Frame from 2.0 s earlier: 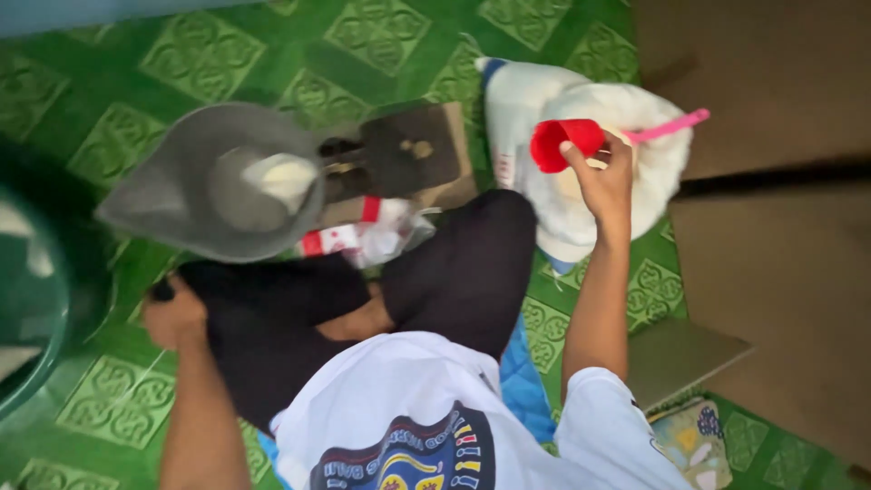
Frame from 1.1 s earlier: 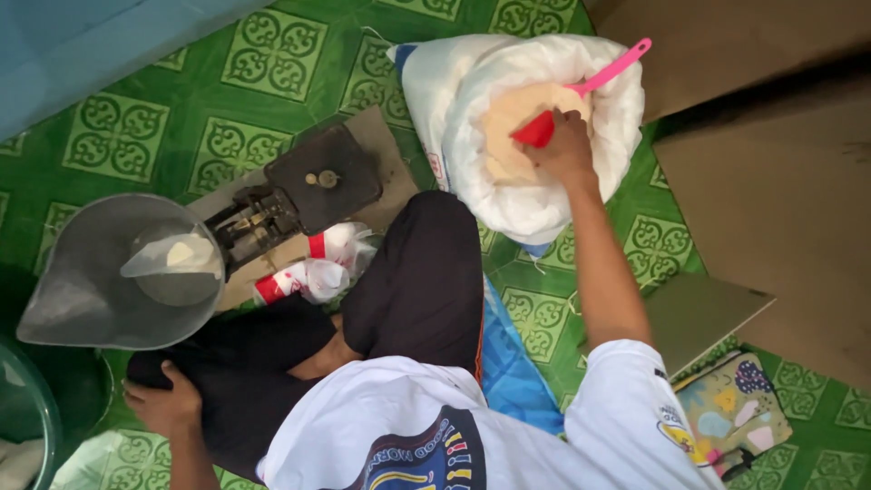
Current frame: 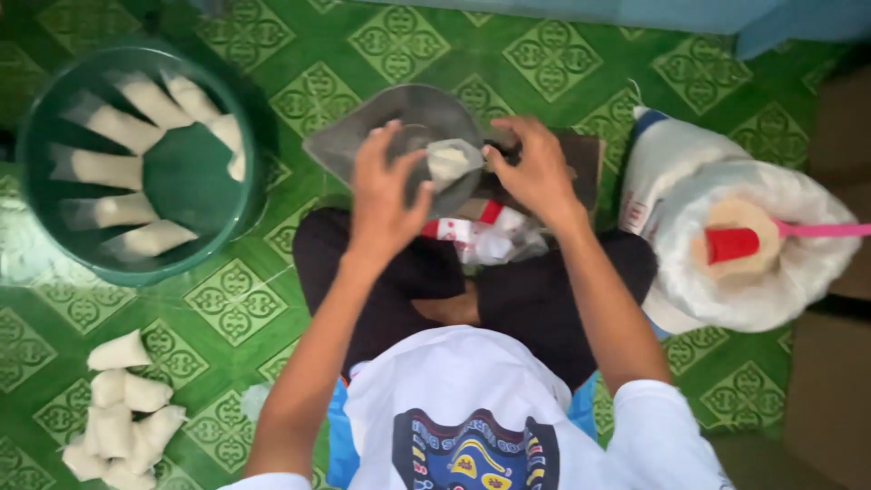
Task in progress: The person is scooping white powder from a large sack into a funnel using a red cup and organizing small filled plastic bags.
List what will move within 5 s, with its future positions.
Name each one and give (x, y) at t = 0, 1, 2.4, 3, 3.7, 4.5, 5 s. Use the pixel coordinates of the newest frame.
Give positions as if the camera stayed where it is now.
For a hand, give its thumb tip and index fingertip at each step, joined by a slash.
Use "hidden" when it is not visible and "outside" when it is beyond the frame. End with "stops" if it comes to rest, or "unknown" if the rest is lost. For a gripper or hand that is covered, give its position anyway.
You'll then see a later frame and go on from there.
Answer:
left hand: (427, 184)/(422, 155) (446, 181)/(440, 167) (448, 192)/(448, 173) (438, 184)/(441, 189) (450, 194)/(451, 177) (428, 181)/(425, 165) (508, 192)/(503, 153)
right hand: (488, 152)/(495, 125) (466, 158)/(467, 155) (456, 155)/(463, 132) (478, 127)/(462, 130) (474, 144)/(481, 132) (470, 149)/(471, 156) (498, 160)/(502, 138)

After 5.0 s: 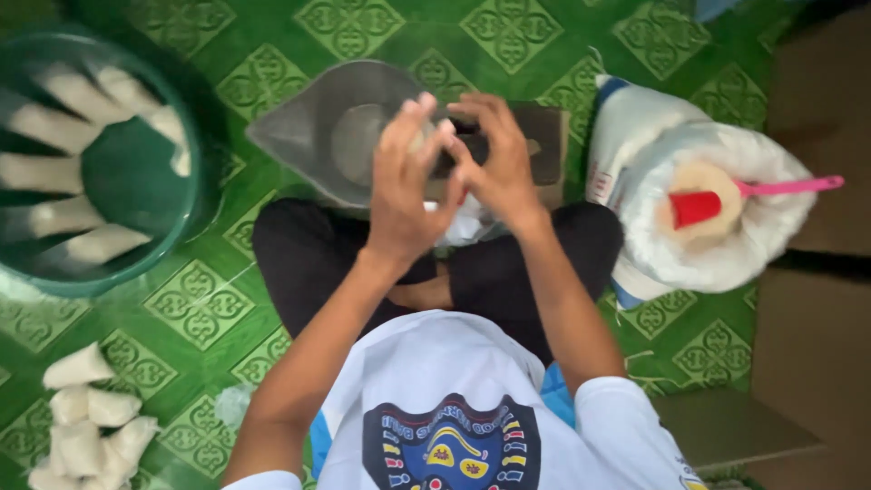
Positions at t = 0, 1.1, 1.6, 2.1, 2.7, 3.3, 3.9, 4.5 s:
red plastic cup: (694, 208) (700, 198) (729, 173) (707, 195) (700, 220) (750, 188) (710, 198) (736, 200)
left hand: (458, 167)/(447, 126) (561, 328)/(574, 270) stops
right hand: (448, 135)/(451, 111) (677, 213)/(718, 202) (695, 171)/(736, 178) (693, 228)/(712, 176) (672, 228)/(720, 226) (721, 202)/(780, 188) (688, 205)/(728, 204) (755, 199)/(742, 210)

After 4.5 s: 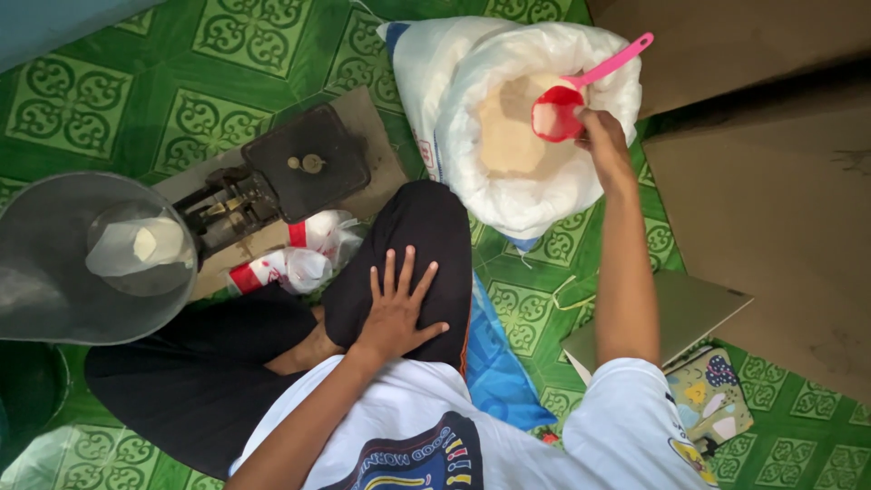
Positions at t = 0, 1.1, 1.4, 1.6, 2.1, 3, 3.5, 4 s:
red plastic cup: (558, 114) (558, 106) (468, 119) (348, 146) (133, 213) (79, 235) (79, 243) (70, 247)
left hand: (447, 328)/(435, 264) (354, 335)/(330, 306) stops
right hand: (575, 105)/(576, 115) (577, 106)/(580, 104) (481, 109)/(491, 96) (361, 142)/(372, 123) (133, 231)/(149, 173) (92, 257)/(84, 209) (103, 260)/(74, 226) (97, 267)/(65, 231)

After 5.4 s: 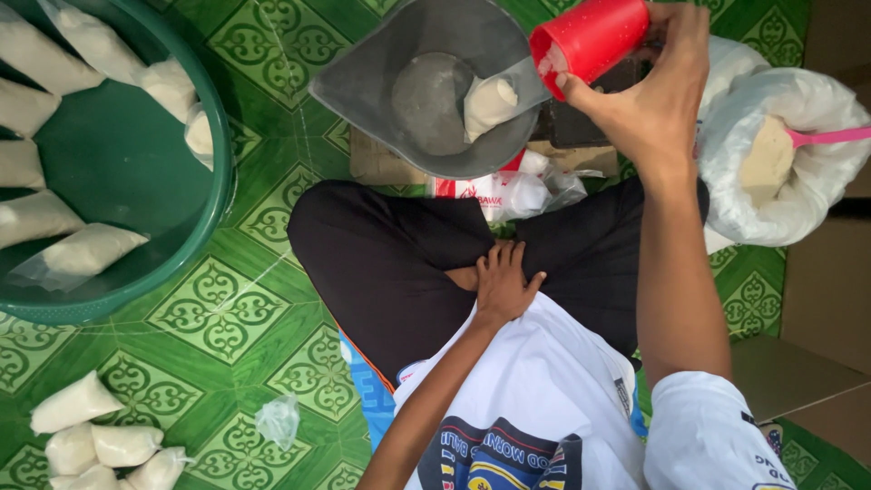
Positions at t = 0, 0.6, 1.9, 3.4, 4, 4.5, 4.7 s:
right hand: (565, 77)/(641, 19) (569, 78)/(643, 25) (567, 82)/(638, 25) (574, 83)/(639, 22) (582, 84)/(645, 29) (586, 83)/(642, 28) (588, 82)/(645, 25)

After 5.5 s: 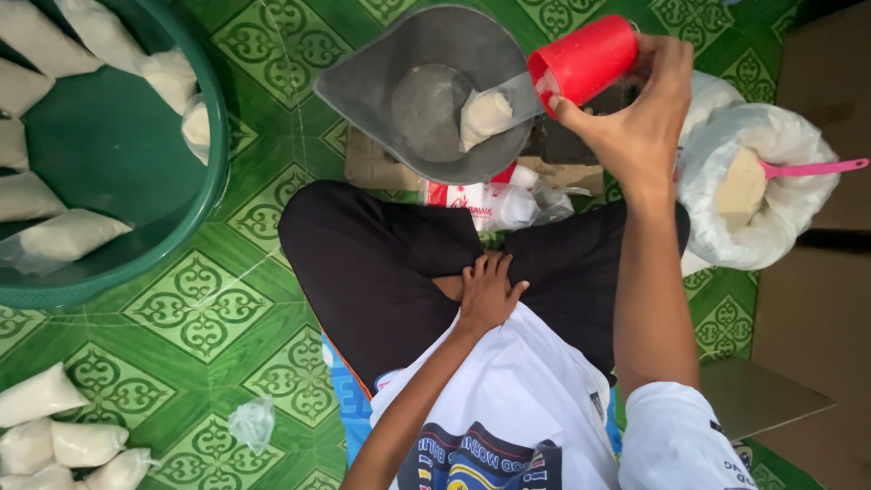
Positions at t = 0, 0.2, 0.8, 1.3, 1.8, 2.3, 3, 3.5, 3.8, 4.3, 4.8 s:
red plastic cup: (584, 64) (581, 63) (575, 60) (574, 62) (578, 59) (583, 58) (580, 59) (579, 59) (579, 58) (579, 61) (564, 57)
right hand: (560, 97)/(632, 48) (556, 97)/(629, 48) (560, 94)/(626, 41) (554, 100)/(621, 43) (562, 96)/(626, 42) (557, 92)/(628, 41) (565, 95)/(629, 41) (556, 97)/(626, 39) (557, 95)/(625, 41) (568, 95)/(626, 39) (556, 97)/(608, 26)

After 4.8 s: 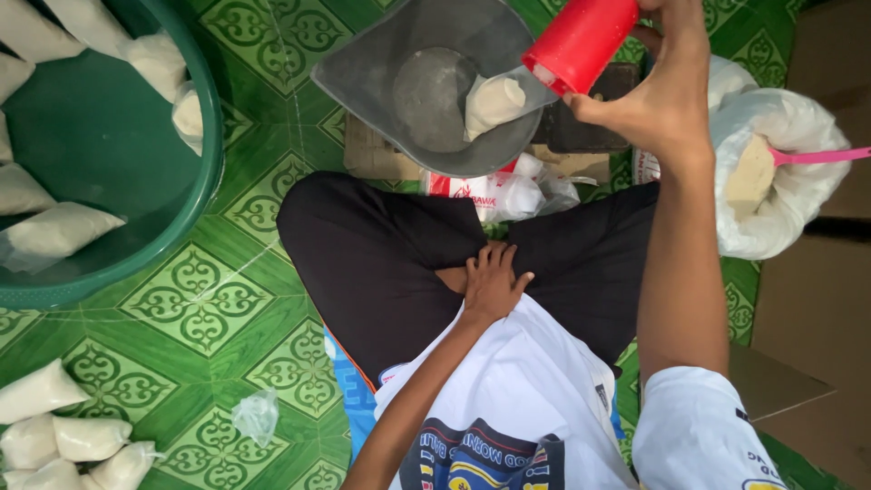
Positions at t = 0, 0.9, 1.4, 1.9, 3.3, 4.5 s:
red plastic cup: (581, 42) (589, 45) (603, 44) (593, 47) (584, 48) (608, 49)
right hand: (571, 86)/(631, 8) (568, 86)/(637, 18) (593, 78)/(654, 23) (569, 88)/(644, 23) (565, 91)/(637, 18) (609, 76)/(653, 22)

